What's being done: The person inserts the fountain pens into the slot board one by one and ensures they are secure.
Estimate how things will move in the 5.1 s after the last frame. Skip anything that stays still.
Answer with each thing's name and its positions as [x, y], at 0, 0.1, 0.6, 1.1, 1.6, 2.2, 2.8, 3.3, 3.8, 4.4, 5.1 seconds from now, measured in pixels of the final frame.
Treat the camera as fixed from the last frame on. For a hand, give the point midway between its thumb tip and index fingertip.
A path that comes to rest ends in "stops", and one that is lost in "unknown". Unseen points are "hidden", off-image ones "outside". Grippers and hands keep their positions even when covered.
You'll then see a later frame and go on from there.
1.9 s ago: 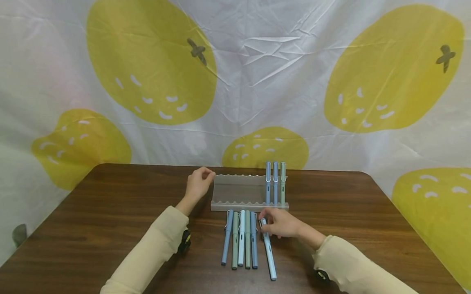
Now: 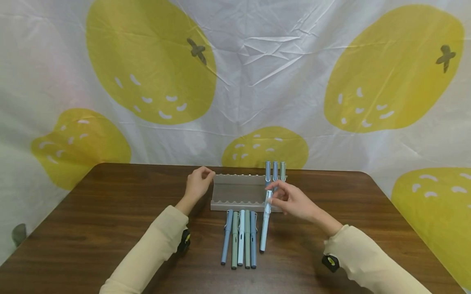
light blue fountain pen: [266, 221] [266, 218] [269, 203] [268, 189] [268, 180] [265, 184] [262, 186] stops
right hand: [268, 192] [269, 190] [271, 179] [272, 168] [272, 162] [269, 167] [263, 170] [262, 168] stops

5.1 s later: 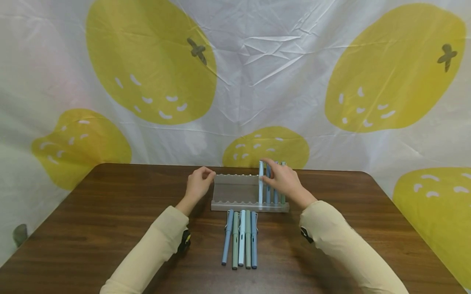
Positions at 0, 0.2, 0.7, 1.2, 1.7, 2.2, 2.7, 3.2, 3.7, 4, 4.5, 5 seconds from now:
blue fountain pen: [254, 240] [254, 240] [254, 240] [254, 240] [254, 240] [254, 240] [254, 240] [253, 240] [267, 242] stops
right hand: [261, 167] [261, 167] [266, 170] [268, 182] [267, 195] [262, 207] [259, 210] [256, 212] [262, 213] [261, 217] stops

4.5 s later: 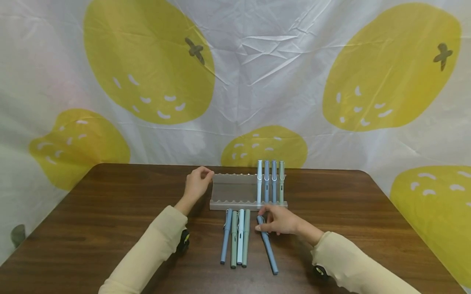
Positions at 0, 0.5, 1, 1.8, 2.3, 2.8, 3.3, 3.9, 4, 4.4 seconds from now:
blue fountain pen: [268, 244] [269, 244] [270, 241] [269, 227] [268, 208] [264, 196] [259, 185] [255, 180] stops
right hand: [259, 218] [258, 219] [258, 214] [263, 197] [265, 182] [263, 173] [260, 164] [258, 161] [258, 162] [257, 167]

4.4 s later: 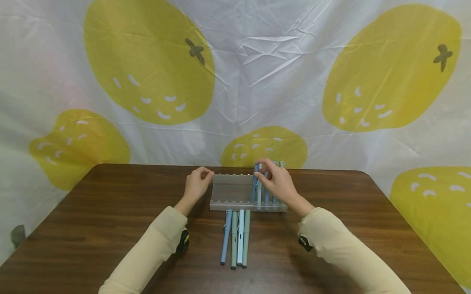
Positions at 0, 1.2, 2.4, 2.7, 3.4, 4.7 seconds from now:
right hand: [257, 167] [254, 169] [254, 168] [253, 168] [258, 172] [249, 211]

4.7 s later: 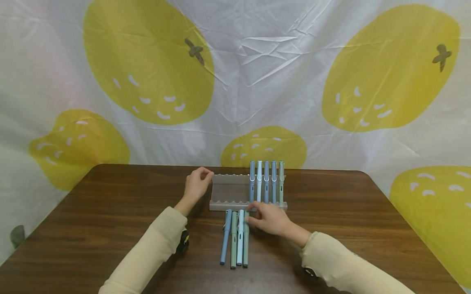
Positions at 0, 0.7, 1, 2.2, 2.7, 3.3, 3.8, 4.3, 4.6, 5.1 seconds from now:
green fountain pen: [246, 239] [255, 242] [259, 242] [259, 238] [259, 231] [256, 217] [253, 201] [250, 186] [250, 181] [248, 183]
right hand: [249, 211] [253, 214] [253, 215] [255, 205] [257, 201] [257, 190] [255, 177] [254, 164] [254, 163] [253, 167]

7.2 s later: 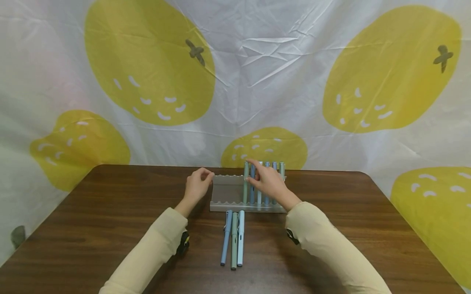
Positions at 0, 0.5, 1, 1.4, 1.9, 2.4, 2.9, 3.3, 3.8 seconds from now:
right hand: [247, 168] [247, 168] [247, 167] [248, 172] [249, 191] [248, 205] [243, 211] [240, 214] [244, 216]

